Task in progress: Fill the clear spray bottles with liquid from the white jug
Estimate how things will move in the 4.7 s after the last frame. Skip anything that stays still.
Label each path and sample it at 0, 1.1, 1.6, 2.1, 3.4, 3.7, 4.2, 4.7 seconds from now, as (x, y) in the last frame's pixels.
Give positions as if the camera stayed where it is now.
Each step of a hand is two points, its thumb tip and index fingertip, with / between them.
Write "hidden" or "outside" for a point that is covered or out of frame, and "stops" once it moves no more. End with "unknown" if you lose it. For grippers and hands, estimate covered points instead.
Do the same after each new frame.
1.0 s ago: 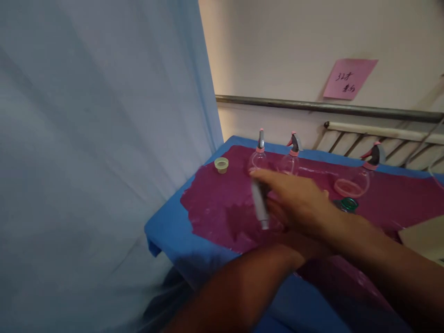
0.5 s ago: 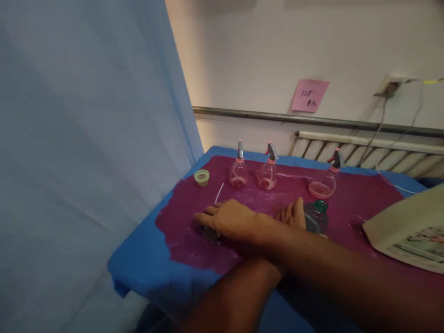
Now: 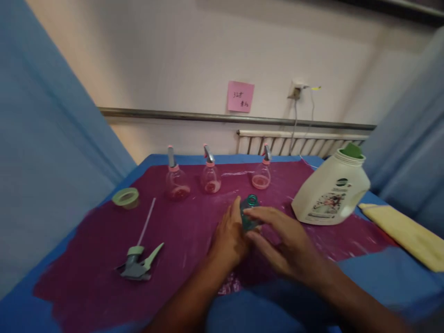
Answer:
green clear spray bottle: hidden (250, 220) (239, 214) (231, 209) (221, 206) (222, 205) (225, 203) (227, 202)
white jug with green spout: (331, 190) (325, 187) (301, 195) (297, 192) stops
right hand: (255, 235)/(247, 216) (344, 188)/(341, 183) (323, 188)/(317, 181) (318, 188)/(314, 184) (304, 189)/(305, 188) stops

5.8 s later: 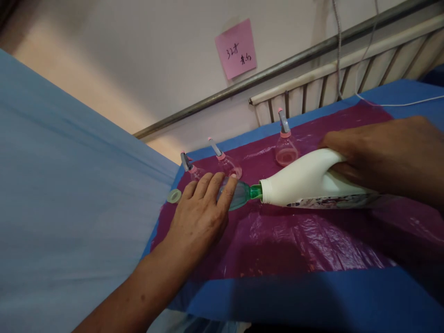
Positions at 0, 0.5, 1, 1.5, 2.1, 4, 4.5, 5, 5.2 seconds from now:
green clear spray bottle: (238, 194) (239, 194) (240, 193) (243, 192) (249, 190) (269, 198) (272, 200) (279, 196) (278, 196)
gray and green spray head: (185, 248) (185, 248) (185, 248) (185, 248) (185, 248) (185, 248) (185, 248) (188, 261) (195, 255)
white jug with green spout: (314, 182) (315, 181) (316, 182) (320, 182) (322, 182) (286, 207) stops
left hand: (215, 205)/(235, 178) (216, 201)/(236, 175) (218, 199)/(237, 175) (219, 195)/(240, 176) (222, 191)/(249, 175) (278, 216)/(259, 184) (283, 216)/(261, 185) (287, 219)/(266, 187) (289, 219)/(262, 183)

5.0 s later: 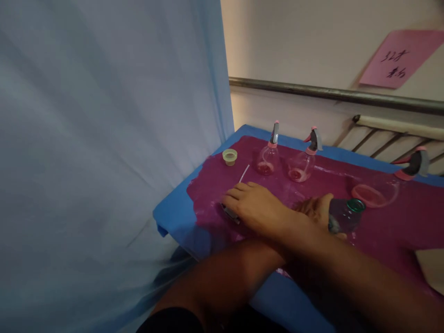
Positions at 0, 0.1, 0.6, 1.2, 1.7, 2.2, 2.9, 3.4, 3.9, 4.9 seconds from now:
green clear spray bottle: (344, 216) (343, 216) (339, 213) (333, 209) (339, 215) (343, 217) (337, 224) (341, 223) (339, 222) (347, 224)
gray and green spray head: (231, 213) (230, 211) (254, 189) outside (387, 202) (385, 202) (359, 197) (364, 198) (362, 191) (374, 196)
right hand: (234, 209)/(228, 208) (232, 205)/(228, 204) (263, 191)/(253, 182) (429, 185)/outside (368, 202)/(363, 194) (363, 204)/(357, 195) (348, 202)/(358, 198) (372, 206)/(381, 175) (353, 205)/(370, 179) (382, 205)/(380, 175)

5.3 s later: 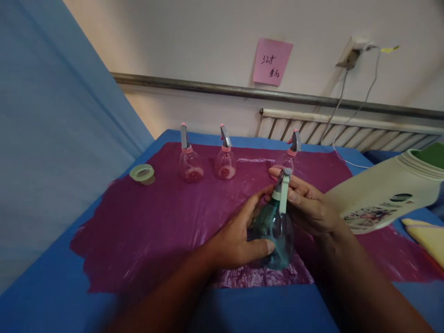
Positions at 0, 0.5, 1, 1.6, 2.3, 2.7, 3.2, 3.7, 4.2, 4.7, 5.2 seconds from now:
green clear spray bottle: (272, 234) (274, 238) (269, 228) (265, 222) (264, 228) (263, 225) (262, 217) (259, 215) (259, 216) (261, 210) (256, 174)
gray and green spray head: (284, 184) (286, 177) (277, 178) (270, 177) (276, 176) (275, 175) (275, 175) (266, 172) (271, 175) (277, 176) (265, 145)
left hand: (279, 250)/(270, 189) (272, 242)/(269, 188) (282, 244)/(268, 186) (269, 238)/(269, 190) (272, 239)/(261, 185) (272, 234)/(259, 184) (262, 230)/(263, 189) (263, 228)/(261, 185) (262, 229)/(263, 186) (264, 226)/(256, 186) (259, 221)/(262, 201)
right hand: (284, 195)/(271, 172) (284, 191)/(271, 170) (279, 195)/(267, 173) (270, 195)/(264, 183) (281, 192)/(270, 178) (279, 191)/(275, 174) (265, 190)/(268, 178) (271, 188)/(264, 186) (272, 189)/(266, 177) (271, 189)/(273, 179) (253, 155)/(266, 139)

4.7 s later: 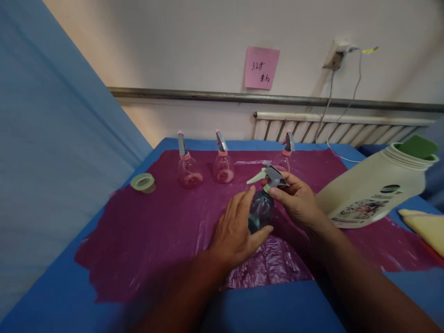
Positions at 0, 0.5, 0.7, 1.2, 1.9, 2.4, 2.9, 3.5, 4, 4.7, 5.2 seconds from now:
green clear spray bottle: (261, 211) (253, 176) (250, 171) stops
gray and green spray head: (273, 177) (260, 148) (254, 144) stops
pink clear spray bottle: (282, 163) (282, 163) (282, 163) (282, 163) (270, 202) (261, 216) (260, 215) (262, 216) (263, 215) (264, 217) (269, 219)
gray and pink spray head: (289, 142) (289, 142) (289, 142) (289, 142) (284, 167) (271, 188) (266, 191) (279, 197) (283, 194) (337, 186) (230, 236)
left hand: (265, 226)/(254, 187) (260, 222)/(261, 202) (258, 221)/(259, 203) (261, 221)/(264, 204) (270, 223)/(257, 189) (269, 225)/(263, 198) (271, 224)/(264, 195) (273, 225)/(265, 196) (273, 225)/(265, 197) (272, 228)/(266, 196) (283, 233)/(267, 196)
right hand: (268, 189)/(269, 179) (250, 157)/(261, 142) (246, 153)/(255, 139) (287, 150)/(301, 133) (271, 183)/(279, 176) (262, 206)/(272, 185) (266, 207)/(281, 175) (264, 212)/(282, 174) (268, 209)/(283, 177) (300, 192)/(309, 183) unknown

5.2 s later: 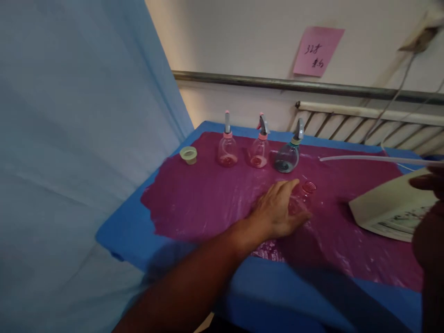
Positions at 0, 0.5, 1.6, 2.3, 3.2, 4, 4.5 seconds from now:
white jug with green spout: (393, 207) (393, 207) (393, 207) (393, 191) (356, 181) (338, 181) (332, 183)
pink clear spray bottle: (300, 202) hidden (281, 191) (278, 192) (275, 182) (248, 167) (252, 167)
gray and pink spray head: (268, 198) (188, 217) (195, 195) (195, 195) (195, 195) hidden hidden

